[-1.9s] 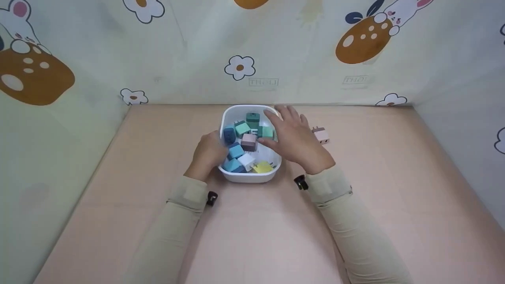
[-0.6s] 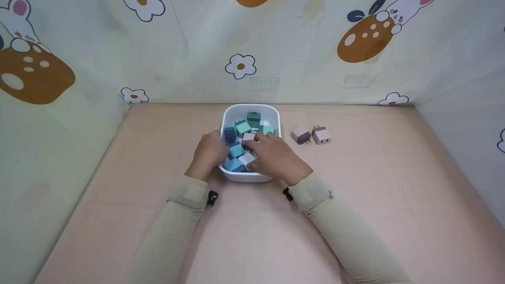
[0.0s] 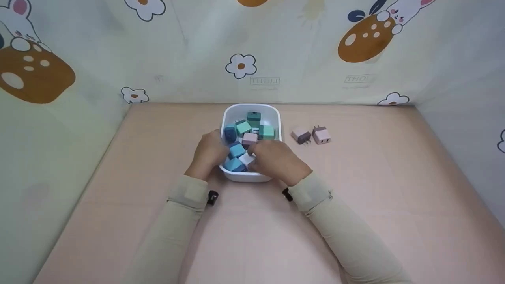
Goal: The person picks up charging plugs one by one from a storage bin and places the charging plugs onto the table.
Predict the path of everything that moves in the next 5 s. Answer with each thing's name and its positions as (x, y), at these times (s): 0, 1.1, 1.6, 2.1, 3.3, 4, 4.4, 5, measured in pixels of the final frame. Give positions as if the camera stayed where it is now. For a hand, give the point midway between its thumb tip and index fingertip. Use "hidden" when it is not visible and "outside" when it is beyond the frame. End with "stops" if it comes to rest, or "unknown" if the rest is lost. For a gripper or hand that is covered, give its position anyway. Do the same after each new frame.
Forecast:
white charging plug: (246, 160) (247, 158) (248, 155) (249, 154) (265, 133) (291, 118) (304, 113) (313, 111)
right hand: (246, 164) (251, 160) (246, 162) (248, 161) (266, 138) (291, 127) (304, 119) (313, 117)

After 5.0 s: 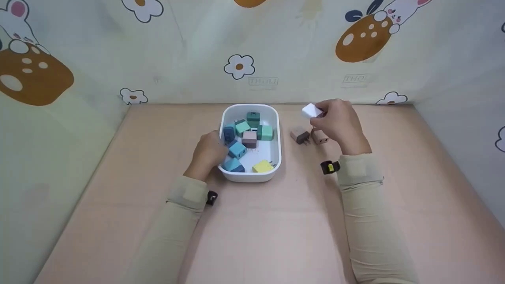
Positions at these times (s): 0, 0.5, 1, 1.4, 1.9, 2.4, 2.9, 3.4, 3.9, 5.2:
white charging plug: (312, 111) (319, 110) (327, 112) (331, 115) (335, 122) (336, 126) (334, 129) stops
right hand: (311, 116) (318, 116) (326, 117) (330, 120) (334, 128) (334, 131) (334, 135) (333, 138) (333, 139) (335, 142)

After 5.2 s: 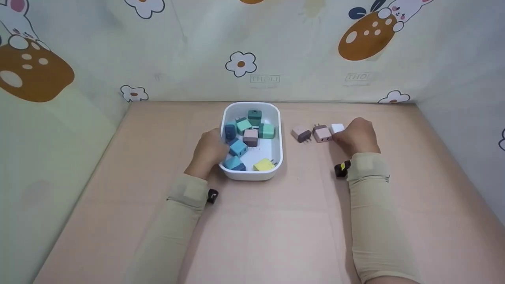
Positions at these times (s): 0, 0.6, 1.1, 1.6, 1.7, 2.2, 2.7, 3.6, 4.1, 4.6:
right hand: (337, 140) (337, 141) (338, 142) (340, 124) (339, 122) (333, 117) (319, 116) (288, 122) (267, 131) (244, 150)

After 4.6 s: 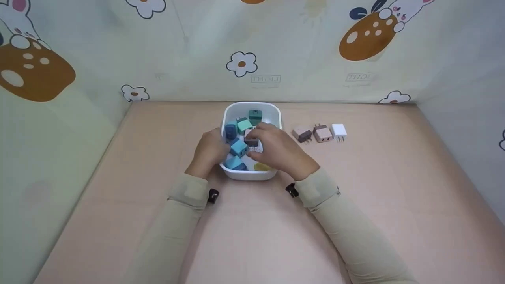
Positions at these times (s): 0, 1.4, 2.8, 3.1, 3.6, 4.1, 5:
yellow charging plug: (262, 166) (262, 166) (257, 161) (257, 162) (256, 161) (256, 154) (282, 127)
right hand: (244, 150) (253, 162) (250, 165) (253, 163) (252, 163) (250, 158) (274, 131)

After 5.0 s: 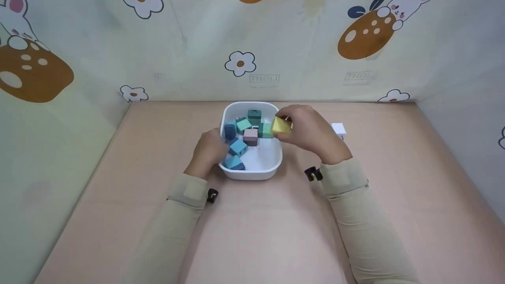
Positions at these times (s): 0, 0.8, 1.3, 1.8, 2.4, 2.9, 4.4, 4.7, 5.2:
yellow charging plug: (281, 126) (313, 110) (330, 105) (343, 105) (350, 110) (357, 116) (356, 129) stops
right hand: (273, 130) (305, 113) (323, 107) (336, 107) (343, 112) (352, 117) (352, 131) stops

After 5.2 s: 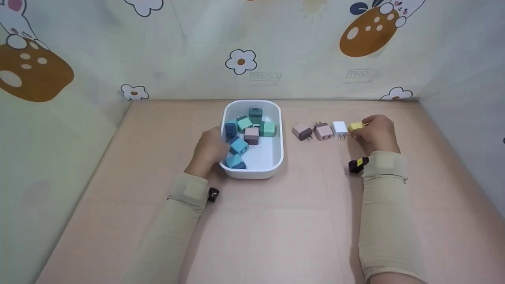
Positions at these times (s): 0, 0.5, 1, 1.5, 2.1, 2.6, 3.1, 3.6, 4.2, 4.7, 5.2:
right hand: (355, 131) (353, 129) (354, 129) (355, 117) (332, 105) (288, 114) (246, 142) (239, 153) (236, 163) stops

